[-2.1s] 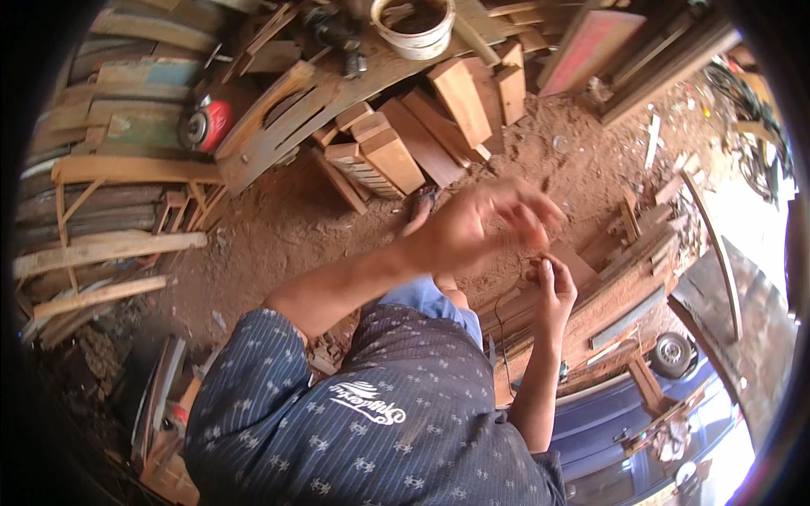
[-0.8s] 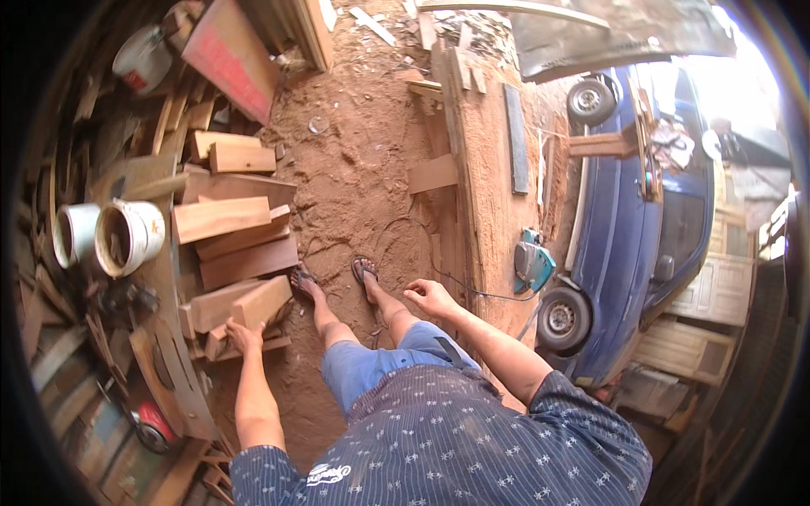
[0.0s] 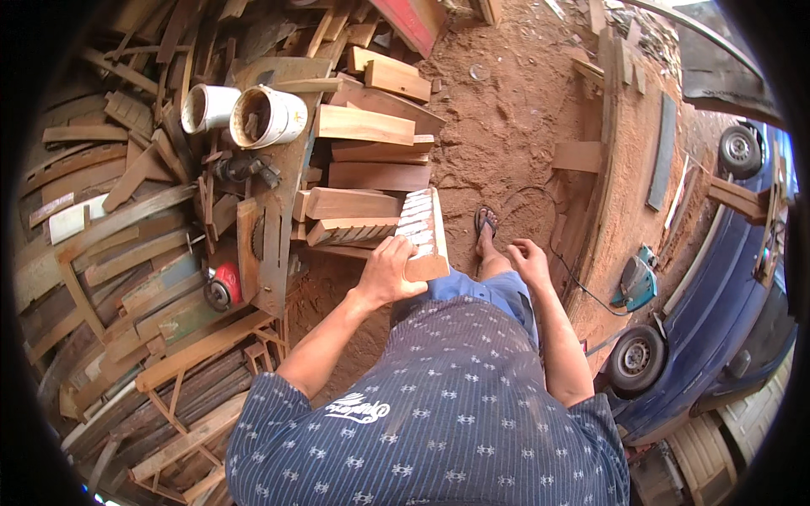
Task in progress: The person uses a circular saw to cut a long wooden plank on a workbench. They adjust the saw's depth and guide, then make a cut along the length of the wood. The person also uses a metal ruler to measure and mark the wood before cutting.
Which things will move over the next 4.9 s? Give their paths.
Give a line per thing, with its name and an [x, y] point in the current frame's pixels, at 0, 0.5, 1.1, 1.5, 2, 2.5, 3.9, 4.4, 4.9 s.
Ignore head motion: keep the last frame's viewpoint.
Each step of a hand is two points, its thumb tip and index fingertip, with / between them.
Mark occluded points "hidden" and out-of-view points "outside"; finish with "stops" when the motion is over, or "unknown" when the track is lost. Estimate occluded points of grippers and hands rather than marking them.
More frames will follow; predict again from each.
notched wooden plank: [424, 233] [659, 204] [672, 173] [679, 170] [653, 138] [650, 139] [636, 168] stops
teal electric planer: [637, 281] [637, 281] [637, 281] [637, 281] [637, 281] [637, 281] [586, 392] [570, 399] [570, 399]
left hand: [423, 282]/[411, 252] [626, 157]/[599, 85] [642, 122]/[652, 147] [653, 135]/[640, 146] [519, 158]/[493, 165] [566, 138]/[543, 139] [459, 209]/[439, 208] [545, 276]/[528, 266] [557, 321]/[548, 308]
right hand: [510, 247]/[515, 243] [577, 233]/[600, 204] [664, 183]/[644, 180] [661, 201]/[662, 195] [625, 180]/[637, 174] [622, 175]/[633, 171] [590, 391]/[585, 394] [559, 412]/[559, 421] [532, 447]/[529, 451]

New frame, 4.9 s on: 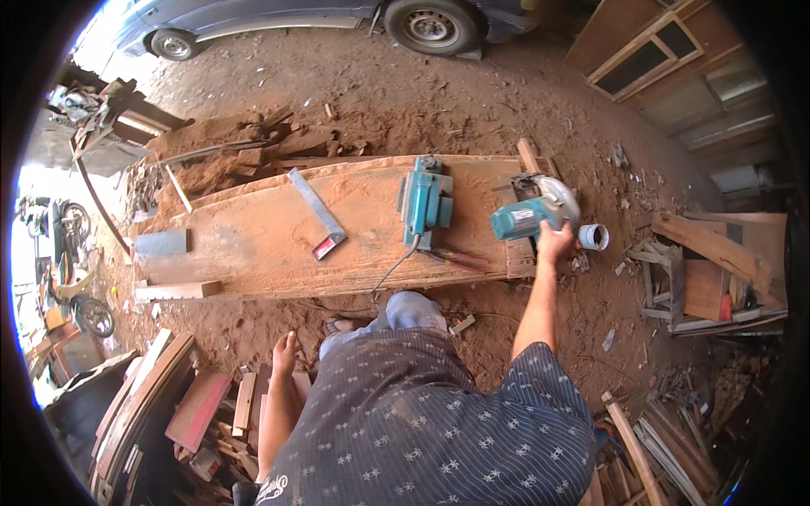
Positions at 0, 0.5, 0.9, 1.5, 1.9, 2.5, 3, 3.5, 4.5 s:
teal circular saw with wooden guide: [537, 211] [502, 233] [259, 345] [214, 351] [238, 286] [223, 283] [225, 275] [231, 278] [234, 274]
left hand: [290, 331]/[293, 332] [263, 266]/[273, 250] [178, 334]/[187, 317] [174, 354]/[184, 342] [199, 266]/[213, 265] [193, 269]/[216, 266] [190, 251]/[216, 255] [197, 243]/[222, 252] [212, 258]/[218, 252]
right hand: [544, 218]/[557, 217] [552, 261]/[545, 242] [331, 294]/[313, 297] [247, 288]/[239, 298] [272, 248]/[278, 255] [226, 249]/[231, 256] [241, 245]/[236, 241] [245, 253]/[245, 249] [240, 238]/[238, 240]

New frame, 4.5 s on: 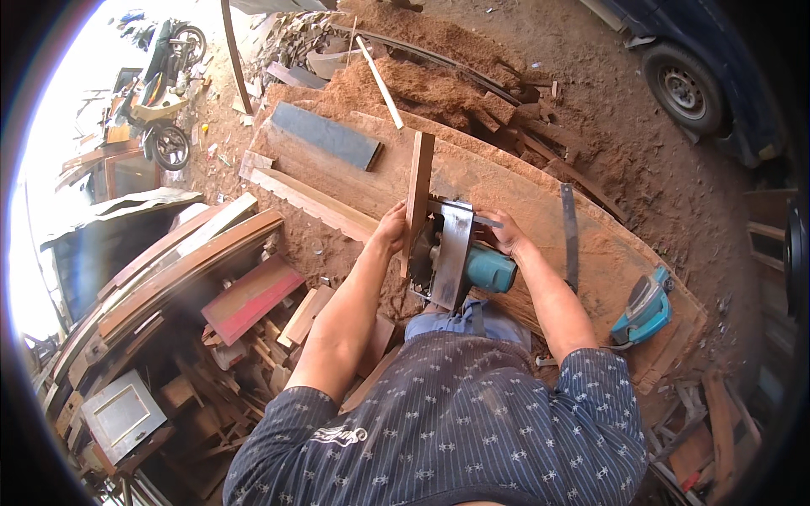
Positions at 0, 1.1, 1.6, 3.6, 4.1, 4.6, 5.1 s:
teal circular saw with wooden guide: [451, 254] [454, 265] [426, 300] [319, 357] [385, 340] [440, 312] [445, 315]
left hand: [412, 201]/[423, 199] [408, 232]/[423, 226] [366, 290]/[378, 279] [274, 371]/[276, 364] [331, 342]/[336, 336] [371, 308]/[376, 303] [373, 317]/[375, 311]
right hand: [476, 213]/[469, 212] [484, 232]/[479, 227] [470, 297]/[472, 280] [342, 336]/[348, 324] [390, 327]/[411, 317] [469, 293]/[483, 288] [569, 228]/[579, 215]

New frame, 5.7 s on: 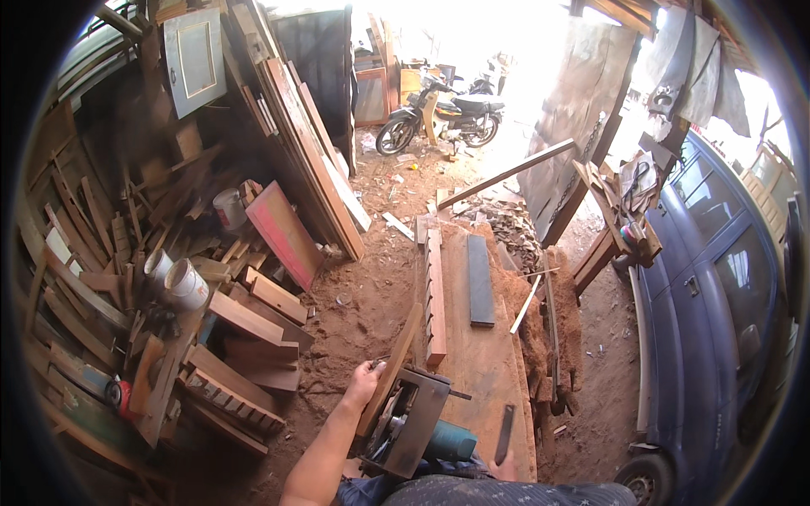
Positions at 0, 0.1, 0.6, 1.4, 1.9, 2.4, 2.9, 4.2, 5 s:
teal circular saw with wooden guide: [409, 423] [406, 426] [413, 423] [415, 415] [418, 415] [417, 416] [420, 414] [420, 397] [416, 396]
metal try square with red handle: [504, 438] [493, 422] [514, 421] [543, 375] [545, 374] [550, 371] [551, 406] stops
left hand: [382, 364]/[385, 365] [381, 365]/[384, 366] [395, 360]/[396, 363] [392, 356]/[396, 361] [396, 356]/[403, 361] [394, 354]/[401, 358] [396, 352]/[402, 359] [389, 340]/[393, 349] [371, 351]/[384, 361]
right hand: [491, 462]/[503, 453] [490, 449]/[503, 437] [446, 404]/[435, 407] [450, 389]/[430, 390] [449, 387]/[433, 386] [451, 386]/[439, 383] [464, 387]/[443, 387] [453, 362]/[451, 374] [436, 356]/[430, 363]

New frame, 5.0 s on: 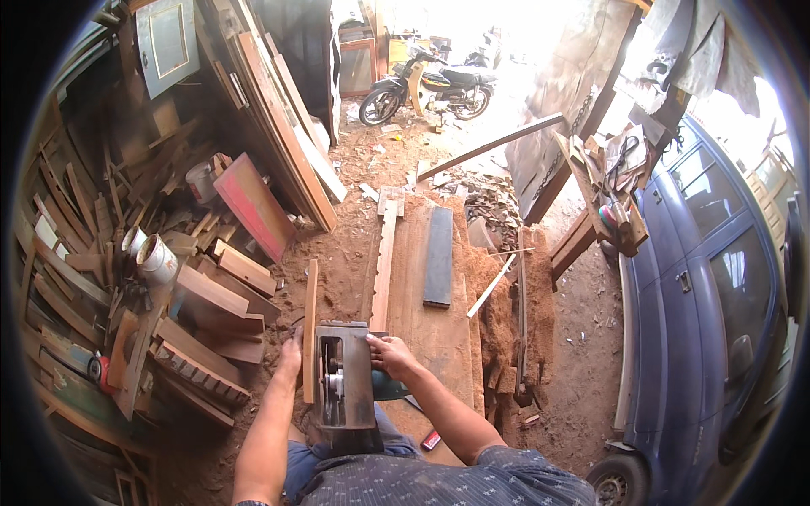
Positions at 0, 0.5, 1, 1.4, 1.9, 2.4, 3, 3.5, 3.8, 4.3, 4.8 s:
metal try square with red handle: [424, 416] [424, 416] [424, 416] [428, 416] [433, 389] [385, 336] [346, 363] [363, 340] [388, 330] [302, 316] [316, 302]
left hand: [299, 327]/[315, 338] [306, 325]/[315, 335] [296, 327]/[306, 334] [295, 328]/[303, 336] [297, 323]/[305, 331] [284, 328]/[304, 338] [281, 342]/[293, 337] [289, 332]/[308, 340] [286, 332]/[306, 341] [294, 325]/[314, 333] [298, 324]/[316, 336]
right hand: [369, 337]/[364, 343] [441, 366]/[451, 362] [447, 405]/[457, 399] [426, 420]/[437, 406] [440, 404]/[450, 396] [447, 357]/[457, 369] [411, 357]/[420, 364] [423, 354]/[413, 346] [415, 348]/[411, 328] [334, 334]/[332, 328] [326, 334]/[320, 325]

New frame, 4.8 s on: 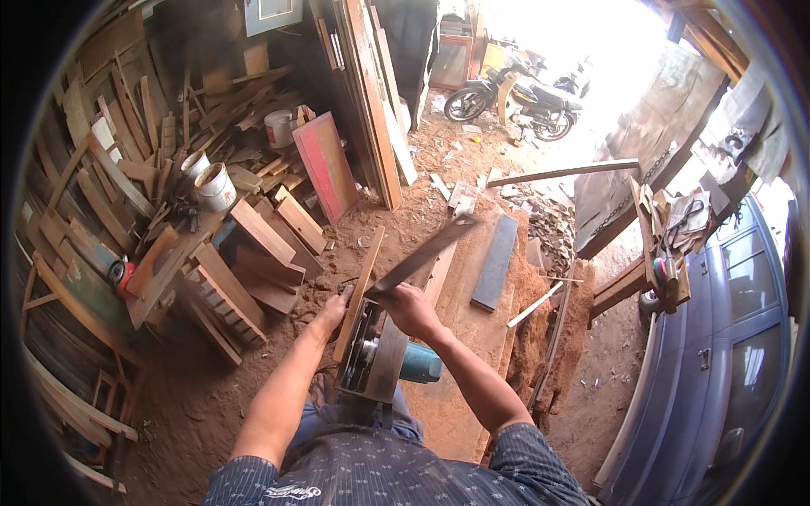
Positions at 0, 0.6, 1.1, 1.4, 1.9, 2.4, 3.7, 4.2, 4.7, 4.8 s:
metal try square with red handle: [418, 261] [532, 264] [593, 321] [586, 305] [543, 256] [589, 333] [487, 301] [474, 327] [550, 323] [550, 323]
right hand: [382, 301]/[378, 291] [509, 273]/[493, 292] [528, 312]/[573, 279] [533, 301]/[566, 277] [558, 331]/[528, 285] [596, 403]/[581, 385] [446, 354]/[470, 320] [456, 346]/[455, 352] [612, 474]/[636, 444] [569, 469]/[570, 454]

